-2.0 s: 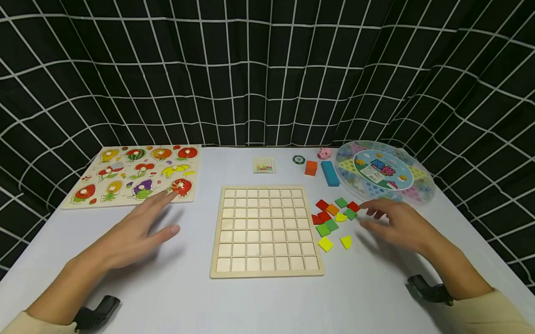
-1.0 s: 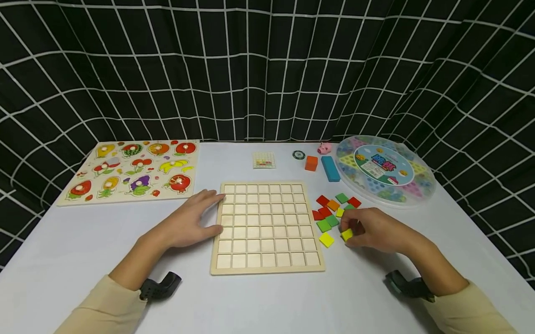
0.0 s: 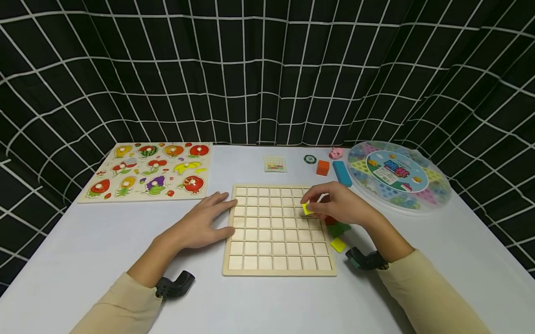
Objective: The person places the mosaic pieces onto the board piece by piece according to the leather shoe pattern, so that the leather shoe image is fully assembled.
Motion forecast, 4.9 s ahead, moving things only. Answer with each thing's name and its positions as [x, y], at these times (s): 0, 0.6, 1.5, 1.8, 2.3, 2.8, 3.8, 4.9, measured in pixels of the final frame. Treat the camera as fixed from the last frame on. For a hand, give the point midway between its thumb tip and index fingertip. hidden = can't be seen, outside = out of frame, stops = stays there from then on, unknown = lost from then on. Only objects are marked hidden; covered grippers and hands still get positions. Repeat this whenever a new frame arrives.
yellow quarter-circle tile: [307, 210] [266, 214] [251, 223] stops
right hand: [309, 206] [271, 212] [256, 225] [256, 225] [257, 225] [271, 218] [351, 220] [355, 225]

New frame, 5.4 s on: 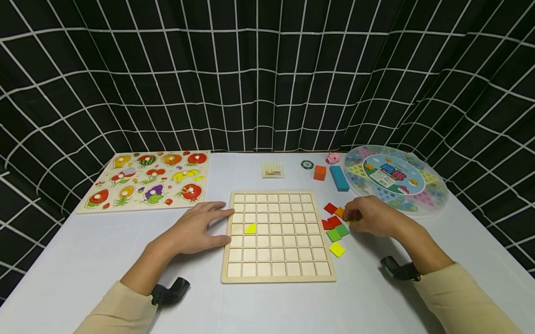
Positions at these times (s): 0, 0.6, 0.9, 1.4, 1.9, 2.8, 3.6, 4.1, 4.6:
yellow quarter-circle tile: [349, 224] [351, 223] [343, 216] [314, 211] [281, 219] [276, 230] stops
right hand: [351, 226] [353, 227] [343, 217] [318, 209] [288, 219] [277, 228] [301, 227] [336, 244] [341, 252]

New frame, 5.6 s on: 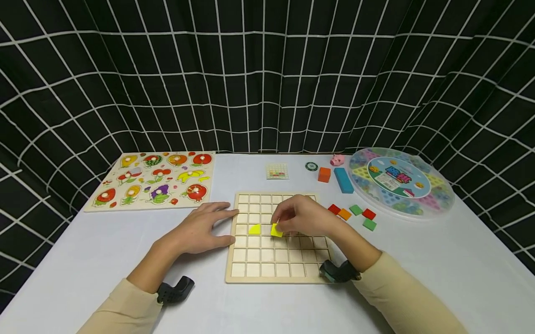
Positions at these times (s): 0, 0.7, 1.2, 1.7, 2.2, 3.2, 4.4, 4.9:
yellow square tile: [277, 230] [266, 242] stops
orange square tile: [344, 214] [344, 214] [344, 214] [344, 214] [344, 213] [344, 210] [260, 230] [254, 242]
right hand: [281, 229] [270, 240] [272, 241] [294, 228] [336, 213] [345, 208] [262, 229] [257, 240]

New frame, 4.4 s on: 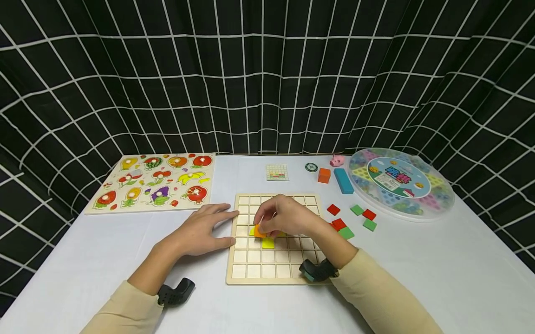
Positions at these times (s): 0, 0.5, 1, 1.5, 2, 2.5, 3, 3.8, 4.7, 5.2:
orange square tile: [260, 231] [255, 243] stops
green square tile: [346, 233] [346, 233] [346, 233] [346, 233] [347, 235] [348, 237] [338, 225] [261, 243] [254, 256] [254, 256]
right hand: [262, 230] [257, 241] [258, 240] [296, 228] [339, 231] [353, 239] [342, 227] [265, 240] [262, 249] [296, 229]

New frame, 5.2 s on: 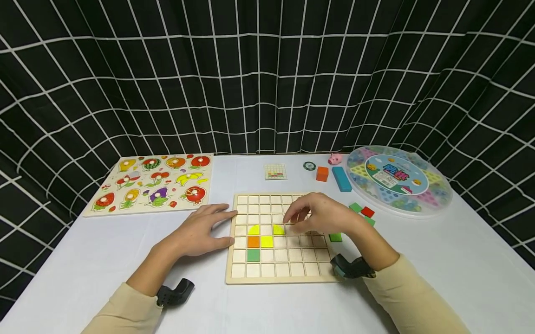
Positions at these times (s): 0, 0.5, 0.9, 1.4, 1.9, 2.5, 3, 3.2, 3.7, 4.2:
red square tile: [337, 222] [337, 222] [337, 222] [338, 221] [331, 216] [288, 235] [267, 254] stops
right hand: [295, 228] [328, 216] [338, 218] [340, 223] [332, 213] [292, 231] [270, 250] [270, 253] [281, 245] [314, 221]

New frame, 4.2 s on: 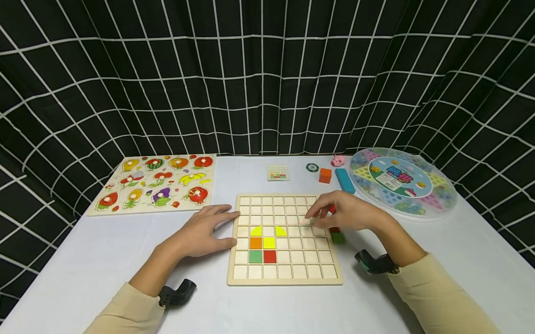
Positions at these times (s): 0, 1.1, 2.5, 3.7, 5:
red square tile: [332, 210] [334, 211] [284, 252] stops
right hand: [316, 223] [339, 211] [288, 249] [315, 231] [343, 242]

